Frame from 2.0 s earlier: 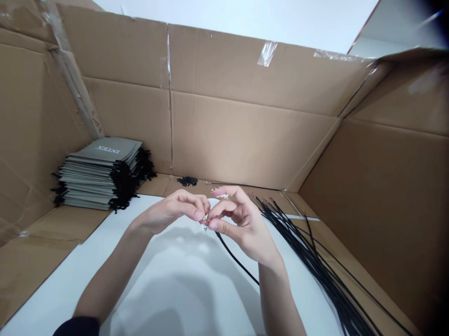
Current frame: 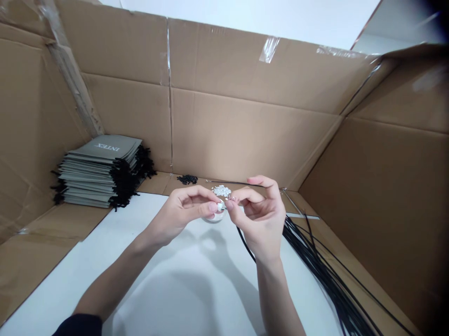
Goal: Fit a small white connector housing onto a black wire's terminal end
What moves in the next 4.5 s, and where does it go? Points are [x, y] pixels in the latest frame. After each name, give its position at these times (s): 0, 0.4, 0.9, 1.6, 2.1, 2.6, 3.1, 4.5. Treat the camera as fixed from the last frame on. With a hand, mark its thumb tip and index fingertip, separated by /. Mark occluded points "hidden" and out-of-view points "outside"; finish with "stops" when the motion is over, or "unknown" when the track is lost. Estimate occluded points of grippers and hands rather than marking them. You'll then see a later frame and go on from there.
black wire with metal terminals: [247, 247] [251, 256] [251, 255] [250, 253] [237, 239] hidden hidden [237, 244]
left hand: [223, 204]/[220, 204] [223, 207]/[218, 207] [224, 207]/[217, 206] [221, 206]/[214, 206] [216, 202]/[212, 203] [215, 205]/[210, 205] [216, 203]/[210, 203] [201, 204]/[213, 205]
right hand: [226, 203]/[249, 185] [227, 216]/[255, 203] [226, 214]/[252, 203] [226, 211]/[251, 204] [223, 206]/[250, 202] [220, 207]/[253, 210] [219, 206]/[252, 215] [213, 202]/[212, 201]

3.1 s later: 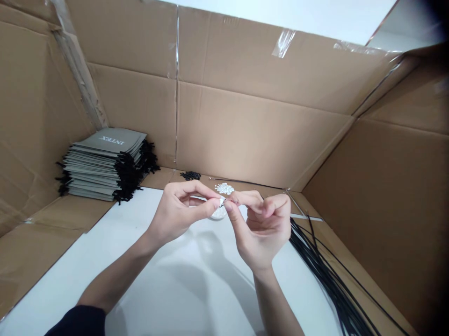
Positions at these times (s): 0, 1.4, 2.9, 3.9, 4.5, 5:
left hand: [226, 202]/[218, 201] [209, 202]/[221, 203] [233, 201]/[213, 191] [229, 200]/[208, 192] [225, 203]/[204, 189] [228, 205]/[204, 189]
right hand: [228, 204]/[262, 215] [221, 200]/[220, 199] [228, 199]/[232, 208] [229, 202]/[231, 211] [225, 205]/[227, 206] [227, 206]/[229, 213]

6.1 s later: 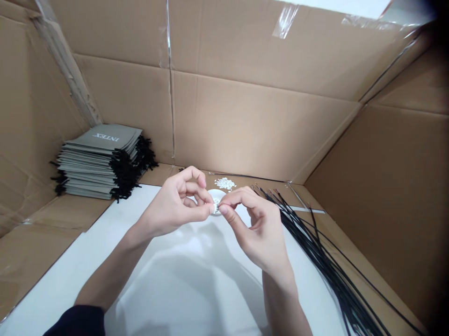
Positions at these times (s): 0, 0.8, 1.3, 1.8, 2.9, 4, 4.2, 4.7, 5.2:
small white connector housing: [213, 208] [219, 198] [222, 199] [217, 193] stops
black wire with metal terminals: hidden hidden [244, 222] [224, 194] [225, 197] [289, 288] [284, 282] [272, 270] [270, 271]
left hand: [224, 209]/[201, 191] [221, 196]/[222, 200] [217, 201]/[226, 201] [225, 198]/[214, 187] [224, 195]/[212, 180] [223, 196]/[204, 181] [224, 197]/[202, 184] [223, 199]/[198, 189] [225, 199]/[203, 182]
right hand: [222, 205]/[223, 216] [222, 198]/[221, 204] [232, 191]/[231, 202] [229, 191]/[228, 198] [228, 193]/[230, 201] [227, 196]/[223, 200] [225, 197]/[221, 200] [224, 195]/[220, 200] [222, 194]/[219, 200]

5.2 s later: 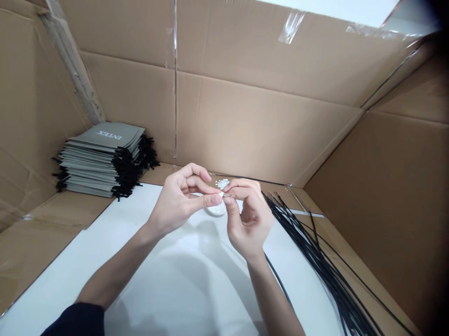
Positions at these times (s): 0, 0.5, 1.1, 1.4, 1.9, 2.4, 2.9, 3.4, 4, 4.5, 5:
black wire with metal terminals: [274, 273] hidden hidden hidden [222, 197] [245, 222] [245, 219] [246, 219] [246, 219] [283, 275] [277, 267]
left hand: [230, 200]/[208, 182] [222, 195]/[223, 193] [211, 196]/[214, 200] [213, 194]/[214, 199] [223, 198]/[217, 198] [226, 196]/[218, 193] [226, 194]/[221, 193] [228, 194]/[221, 193] [230, 198]/[223, 196] [232, 200]/[221, 194] [233, 201]/[223, 193]
right hand: [227, 195]/[224, 201] [222, 194]/[220, 200] [218, 199]/[215, 200] [219, 200]/[217, 199] [225, 196]/[227, 202] [229, 202]/[229, 206] [230, 199]/[231, 204] [231, 199]/[231, 205] [233, 201]/[233, 208] [235, 197]/[228, 203] [235, 197]/[227, 202]

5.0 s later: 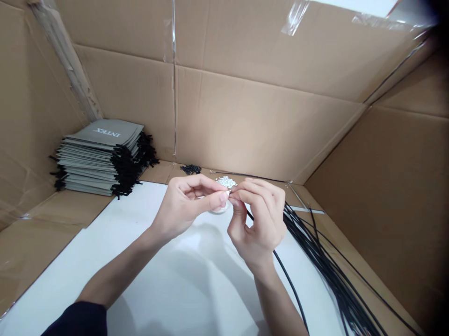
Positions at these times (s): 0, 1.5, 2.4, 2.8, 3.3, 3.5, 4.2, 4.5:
black wire with metal terminals: [282, 266] [224, 193] [231, 200] [231, 199] [231, 196] [231, 195] [236, 197] [236, 197]
left hand: [237, 199]/[226, 191] [220, 186]/[219, 190] [234, 196]/[233, 194] [232, 196]/[231, 194] [231, 193]/[231, 191] [231, 192]/[231, 190] [233, 193]/[234, 194] [235, 194]/[235, 196]
right hand: [237, 195]/[230, 200] [228, 194]/[228, 198] [233, 200]/[236, 207] [234, 199]/[236, 205] [234, 198]/[236, 203] [234, 196]/[236, 201] [239, 197]/[241, 204] [239, 198]/[242, 206]

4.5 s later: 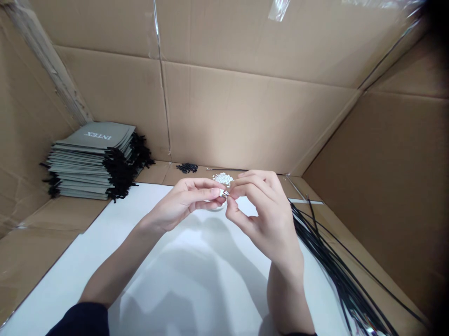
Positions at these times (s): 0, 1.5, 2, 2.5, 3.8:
small white connector housing: [222, 193] [213, 186] [215, 187] [211, 185] [216, 188]
black wire with metal terminals: [227, 194] [218, 187] [216, 187] [214, 186] [222, 191]
left hand: [225, 191]/[227, 192] [220, 186]/[217, 182] [212, 186]/[214, 190] [213, 184]/[211, 185] [220, 188]/[221, 183]
right hand: [230, 195]/[232, 203] [224, 188]/[222, 194] [217, 193]/[216, 196] [219, 188]/[216, 192] [226, 195]/[223, 197]

